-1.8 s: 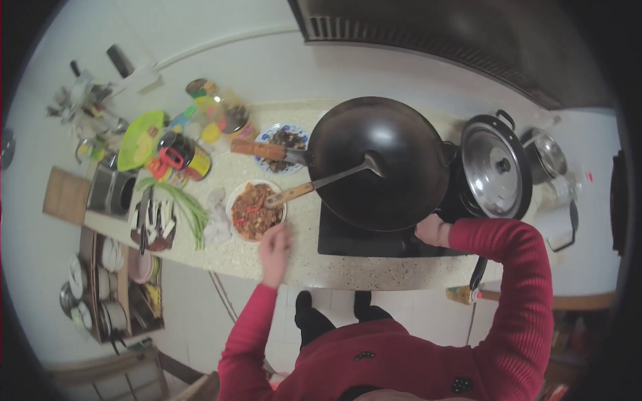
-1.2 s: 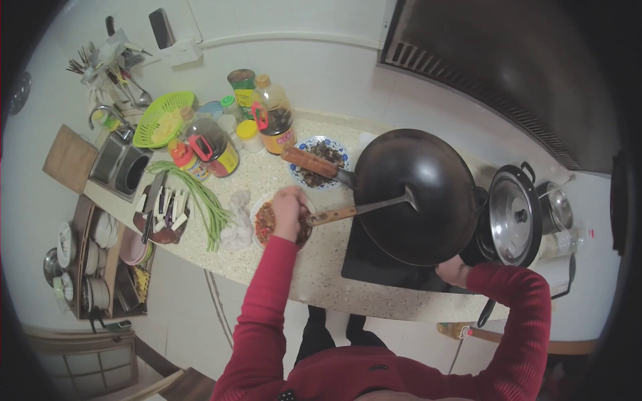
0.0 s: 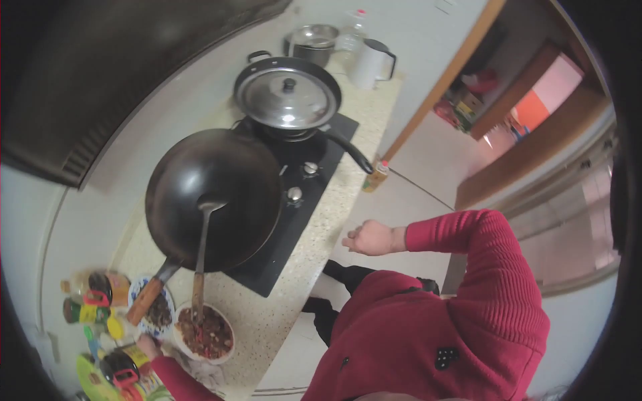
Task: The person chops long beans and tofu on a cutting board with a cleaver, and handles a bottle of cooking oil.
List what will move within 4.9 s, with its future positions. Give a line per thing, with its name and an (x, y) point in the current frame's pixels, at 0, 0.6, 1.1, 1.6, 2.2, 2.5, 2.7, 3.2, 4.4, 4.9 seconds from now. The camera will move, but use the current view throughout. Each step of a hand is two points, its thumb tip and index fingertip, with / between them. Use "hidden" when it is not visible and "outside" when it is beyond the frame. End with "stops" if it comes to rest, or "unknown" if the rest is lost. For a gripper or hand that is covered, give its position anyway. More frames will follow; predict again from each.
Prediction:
large cooking oil bottle: (375, 177) (375, 177) (375, 177) (377, 175) (384, 176) (391, 186) (406, 182) (436, 158) (377, 89) (377, 89)
red bottle cap: (384, 163) (384, 163) (384, 163) hidden hidden hidden (416, 163) (474, 88) (368, 147) (357, 165)
left hand: (148, 334)/(150, 335) (306, 254)/(298, 260) (340, 222)/(332, 223) (342, 233)/(333, 237) (388, 272)/(387, 279) (390, 252)/(388, 259) (386, 251)/(385, 255) (398, 209)/(390, 214) (380, 349)/(379, 350) outside
right hand: (353, 244)/(352, 238) (413, 198)/(420, 199) (390, 166)/(391, 166) (388, 166)/(384, 164) (383, 163)/(380, 166) (395, 163)/(392, 165) (416, 163)/(411, 162) (479, 85)/(469, 93) (372, 144)/(367, 135) (338, 237)/(331, 227)

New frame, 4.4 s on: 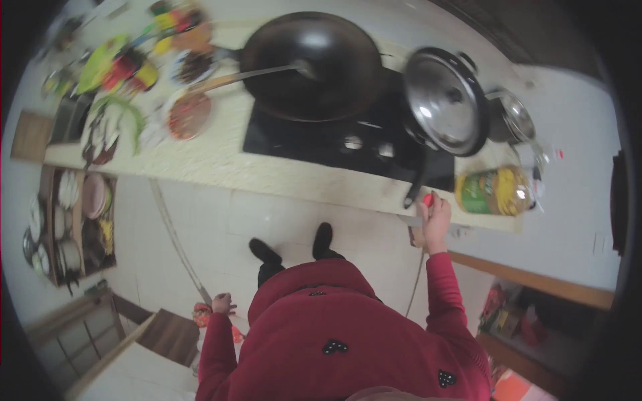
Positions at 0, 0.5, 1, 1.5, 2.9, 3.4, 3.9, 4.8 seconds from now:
red bottle cap: (428, 199) (407, 196) stops
cleaver with black handle: (97, 135) (97, 135) (101, 136) (106, 132) hidden (102, 131) (111, 128) (112, 187)
white plate with red pattern: hidden hidden hidden hidden hidden (61, 182) (118, 167) (131, 145)
left hand: (225, 296)/(225, 296) (158, 279)/(162, 278) (81, 168)/(82, 172) (81, 162)/(85, 166) unknown
right hand: (434, 203)/(441, 193) (320, 202)/(328, 190) (111, 177)/(110, 173) (71, 149)/(75, 144) unknown

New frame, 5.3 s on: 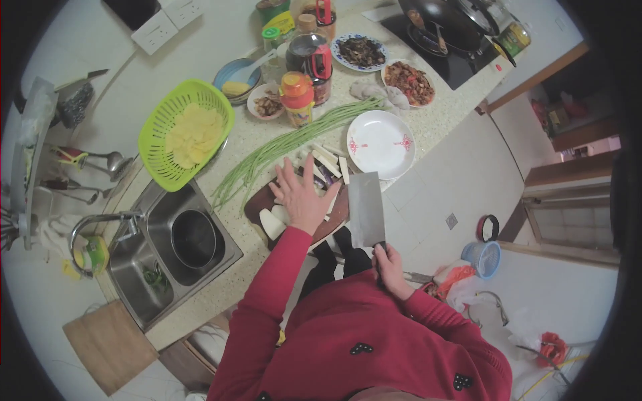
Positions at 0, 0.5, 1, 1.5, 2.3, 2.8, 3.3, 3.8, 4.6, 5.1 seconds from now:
cleaver with black handle: (367, 214) (342, 213) (395, 181) (411, 200) (350, 207) (367, 199) (414, 206) (364, 216) (384, 213) (446, 161)
bunch of cut eggplant strips: (323, 170) (318, 168) (388, 139) (379, 142) stops
left hand: (335, 186)/(308, 159) (337, 180)/(332, 168) (399, 151)/(399, 139) (350, 162)/(344, 140) (334, 199)/(330, 166) (374, 163)/(379, 143) (348, 164)/(338, 145) (341, 155)/(338, 146) (369, 144)/(369, 136) (386, 119)/(392, 118)
right hand: (378, 246)/(378, 256) (351, 235)/(355, 245) (399, 202)/(393, 216) (416, 236)/(415, 246) (360, 242)/(363, 250) (372, 228)/(372, 237) (418, 243)/(416, 253) (393, 249)/(399, 241) (411, 248)/(415, 241) (446, 202)/(454, 200)

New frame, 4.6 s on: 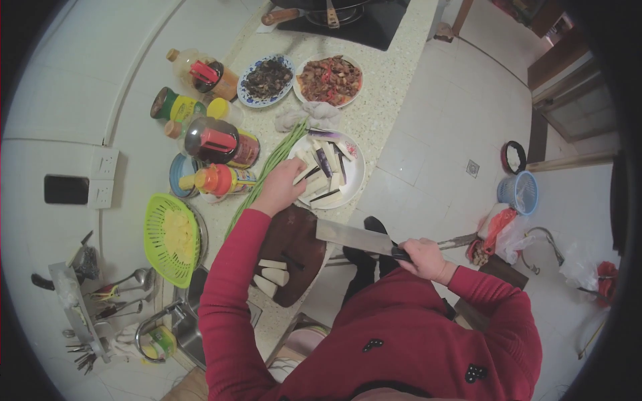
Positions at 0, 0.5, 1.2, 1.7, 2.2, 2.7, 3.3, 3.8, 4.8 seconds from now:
cleaver with black handle: (356, 238) (406, 145) (291, 259) (265, 269) (265, 270) (250, 268) (253, 266) (253, 271) (259, 282)
thick white eggplant slice: (265, 286) (262, 285) (259, 283) (281, 287) hidden hidden hidden hidden (271, 287)
left hand: (305, 183)/(301, 175) (310, 145)/(318, 139) (269, 281)/(252, 276) (272, 281)/(266, 288) (272, 275)/(277, 283) (274, 276)/(277, 281) (275, 277)/(277, 280) (275, 278)/(279, 280) (275, 285)/(267, 288)
right hand: (397, 261)/(401, 250) (423, 193)/(434, 184) (333, 272)/(342, 271) (300, 284)/(309, 274) (302, 279)/(305, 267) (281, 277)/(283, 265) (284, 277)/(290, 267) (284, 281)/(287, 270) (292, 295)/(294, 283)

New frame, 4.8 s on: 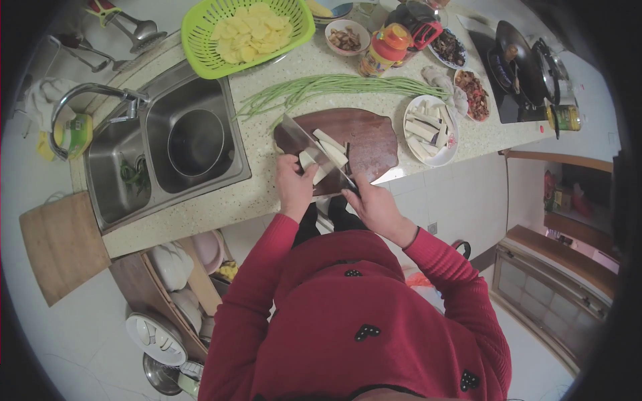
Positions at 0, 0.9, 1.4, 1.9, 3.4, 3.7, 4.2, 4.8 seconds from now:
cleaver with black handle: (314, 150) (297, 137) (320, 155) (300, 146) (302, 87) (346, 108) (355, 118) (355, 118)
thick white eggplant slice: (309, 165) (306, 164) (306, 167) (318, 160) (333, 158) (333, 158) (333, 158) hidden
left hand: (314, 167)/(296, 163) (305, 175)/(303, 173) (308, 171)/(304, 174) (304, 175)/(302, 178) (304, 151)/(287, 149) (319, 141)/(299, 141) (302, 147)/(303, 142) (306, 152)/(308, 152)
right hand: (345, 192)/(354, 183) (321, 175)/(335, 171) (347, 192)/(358, 195) (324, 189)/(333, 182) (350, 119)/(357, 125) (379, 146)/(379, 131) (354, 171)/(358, 156) (331, 161)/(327, 152)

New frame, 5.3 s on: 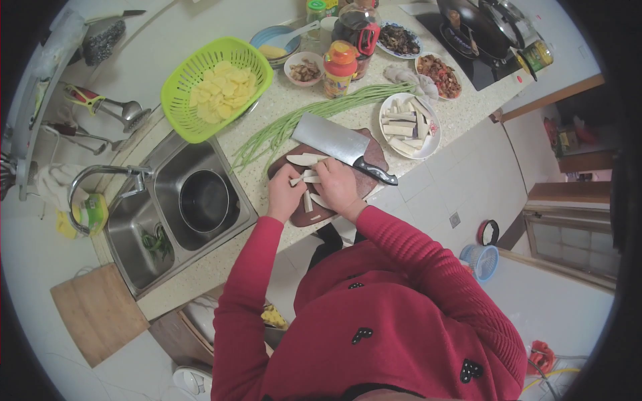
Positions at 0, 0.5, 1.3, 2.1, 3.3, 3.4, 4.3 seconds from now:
left hand: (299, 183)/(294, 183) (265, 168)/(268, 166) (277, 163)/(277, 172) (288, 189)/(289, 184) (519, 200)/(521, 197) (515, 174)/(516, 171) (541, 90)/(542, 88)
right hand: (319, 179)/(319, 169) (299, 164)/(304, 149) (313, 159)/(311, 155) (376, 182)/(374, 179) (520, 261)/(516, 260) (527, 246)/(526, 247) unknown

